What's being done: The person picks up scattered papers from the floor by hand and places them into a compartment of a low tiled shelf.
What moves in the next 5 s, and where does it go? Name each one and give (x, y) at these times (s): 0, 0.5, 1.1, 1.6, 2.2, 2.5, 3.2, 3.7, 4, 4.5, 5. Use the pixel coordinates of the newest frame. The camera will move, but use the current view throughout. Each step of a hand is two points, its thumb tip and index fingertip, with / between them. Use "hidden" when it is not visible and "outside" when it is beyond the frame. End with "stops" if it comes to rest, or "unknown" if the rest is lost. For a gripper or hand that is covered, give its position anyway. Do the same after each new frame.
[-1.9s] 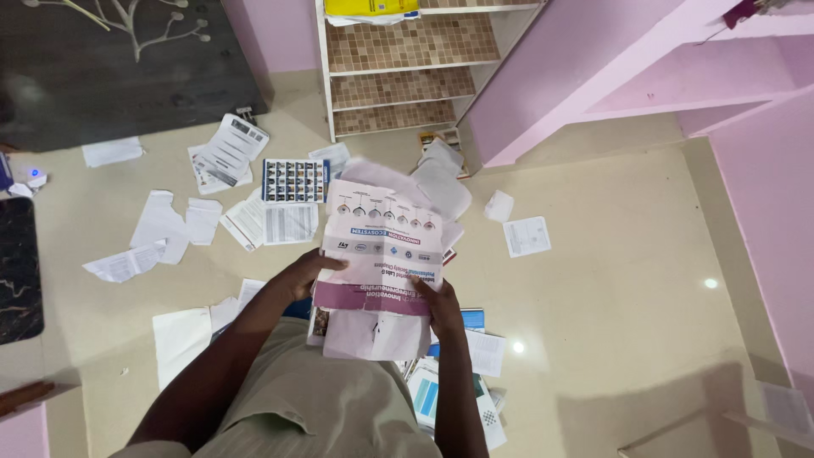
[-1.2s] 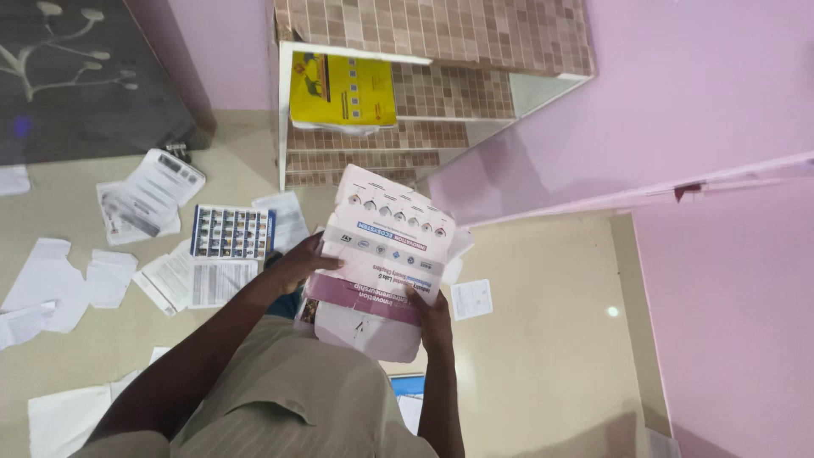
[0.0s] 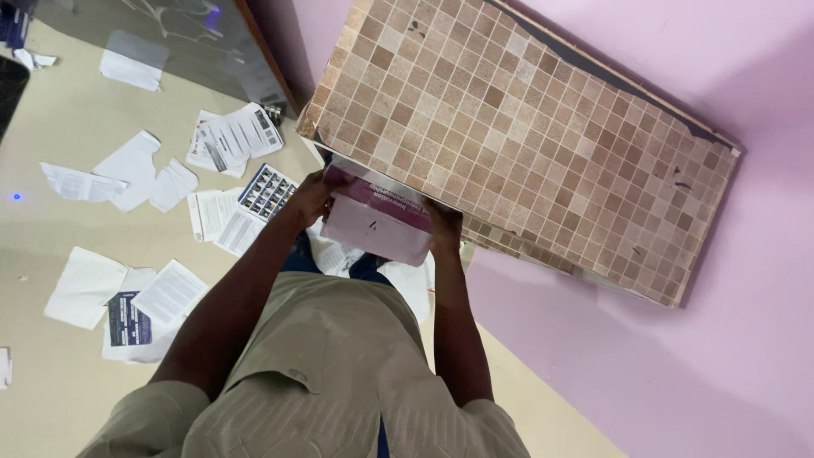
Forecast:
paper stack with purple-banded white cover: (382, 204) (381, 197) (385, 193) (389, 196) (376, 190) (383, 189) (385, 189) (379, 186) stops
left hand: (346, 183)/(346, 182) (342, 209)/(348, 205) (339, 181)/(346, 180) (356, 199)/(360, 199) (332, 186)/(338, 189) (339, 194)/(342, 197) (351, 187)/(359, 188) (344, 184)/(352, 187) (311, 211)/(307, 206) (195, 319)/(199, 325) (182, 258)/(177, 255)
right hand: (424, 203)/(435, 198) (429, 216)/(436, 210) (416, 218)/(404, 213) (415, 214)/(404, 211) (383, 221)/(379, 224) (398, 219)/(395, 219) (403, 210)/(393, 207) (403, 216)/(394, 207) (387, 238)/(387, 227) (338, 239)/(346, 228) (282, 246)/(294, 235)

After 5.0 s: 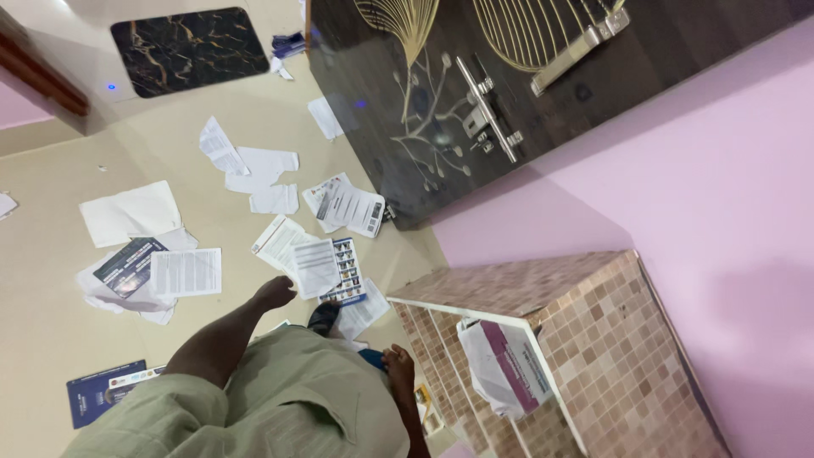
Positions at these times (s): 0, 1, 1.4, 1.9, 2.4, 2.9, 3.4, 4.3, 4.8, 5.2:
left hand: (305, 290)/(299, 282) (276, 339)/(271, 333) (254, 359)/(255, 350) (231, 321)/(233, 315) (232, 351)/(239, 344) (116, 434)/(145, 418) outside outside outside outside
right hand: (383, 342)/(389, 337) outside outside outside (3, 436)/outside outside outside outside outside outside

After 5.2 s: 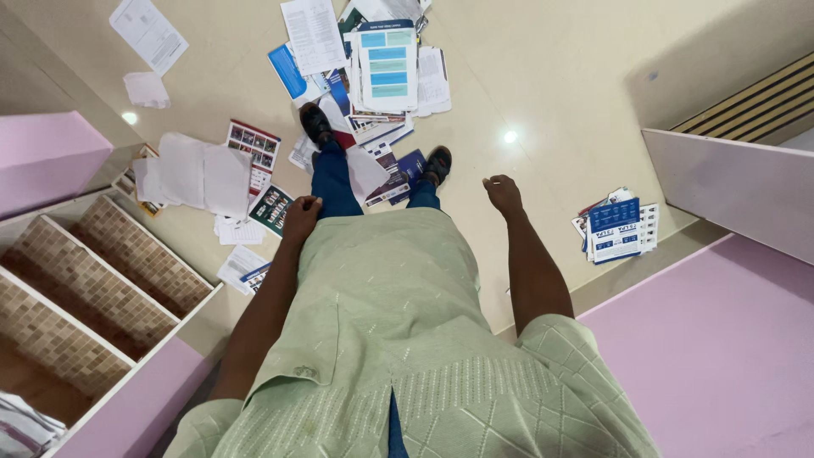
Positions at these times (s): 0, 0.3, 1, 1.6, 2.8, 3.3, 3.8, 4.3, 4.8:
paper stack with blue-and-teal box cover: (388, 69) (388, 69) (388, 69) (383, 78) (379, 74) (358, 73) (350, 48) outside outside
left hand: (320, 198)/(313, 198) (296, 142)/(292, 144) (341, 110)/(338, 112) (373, 92)/(357, 85) (371, 91)/(357, 100) (338, 88)/(352, 105) (306, 70)/(328, 66) outside (230, 83)/(264, 37)
right hand: (478, 175)/(487, 176) (427, 153)/(428, 155) (368, 97)/(365, 96) (402, 94)/(419, 88) (394, 83)/(402, 86) (367, 84)/(375, 81) (378, 68)/(388, 68) outside outside

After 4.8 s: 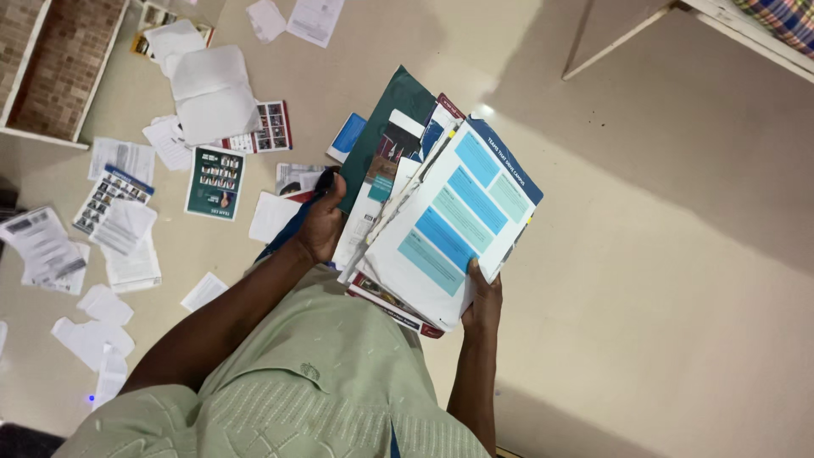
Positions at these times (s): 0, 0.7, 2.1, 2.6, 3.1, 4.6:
paper stack with blue-and-teal box cover: (448, 223) (281, 193) outside outside outside outside
left hand: (338, 176)/(377, 182) (127, 225)/(155, 210) outside outside outside outside
right hand: (471, 261)/(477, 246) (302, 232)/(331, 200) outside outside outside outside

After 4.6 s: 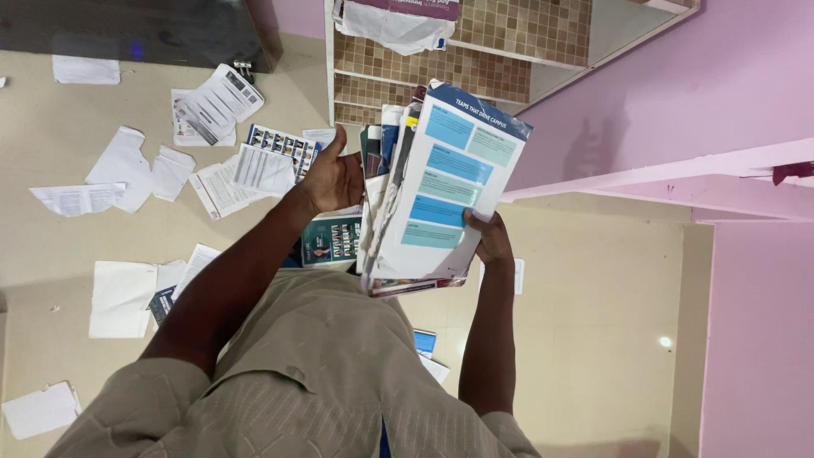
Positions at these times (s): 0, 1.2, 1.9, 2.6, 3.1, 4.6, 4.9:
paper stack with blue-and-teal box cover: (443, 191) (438, 239) (413, 186) (388, 57) outside outside outside
left hand: (351, 130)/(384, 161) (379, 245)/(381, 224) (371, 198)/(372, 183) (364, 102)/(360, 95) (366, 35)/(363, 38) (379, 11)/(386, 22) (371, 32)/(379, 39)
right hand: (466, 213)/(465, 198) (473, 239)/(489, 206) (446, 212)/(454, 192) (442, 132)/(443, 132) (451, 67)/(453, 63) (462, 21)/(423, 29) (464, 26)/(422, 40)

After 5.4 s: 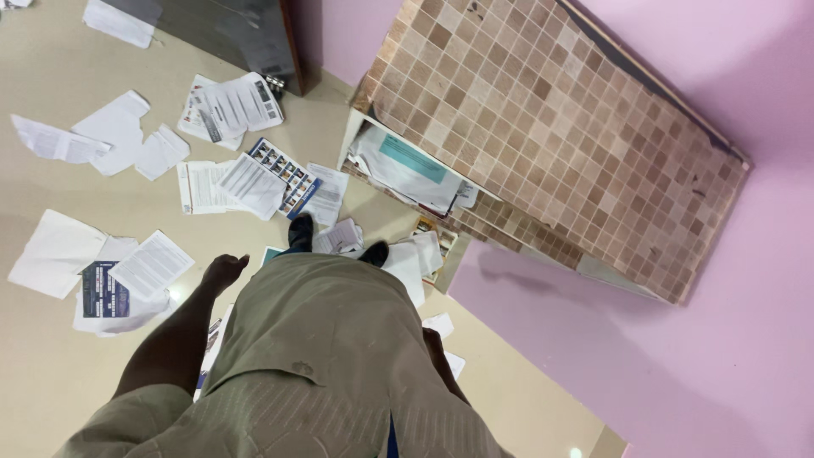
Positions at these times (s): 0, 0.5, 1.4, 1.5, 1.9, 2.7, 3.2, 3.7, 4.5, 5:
left hand: (259, 250)/(244, 267) (241, 255)/(236, 262) (255, 315)/(252, 322) (258, 332)/(256, 339) (257, 366)/(264, 371) (182, 381)/(182, 385) (156, 386)/(160, 389) (152, 406)/(157, 401) (197, 420)/(198, 416) (217, 416)/(217, 414)
right hand: (407, 319)/(405, 327) (372, 214)/(376, 216) (385, 264)/(392, 270) (384, 258)/(391, 263) (347, 230)/(353, 224) (221, 256)/(233, 254) (94, 251)/(117, 248) outside (28, 380)/(43, 359) (18, 452)/(24, 433)

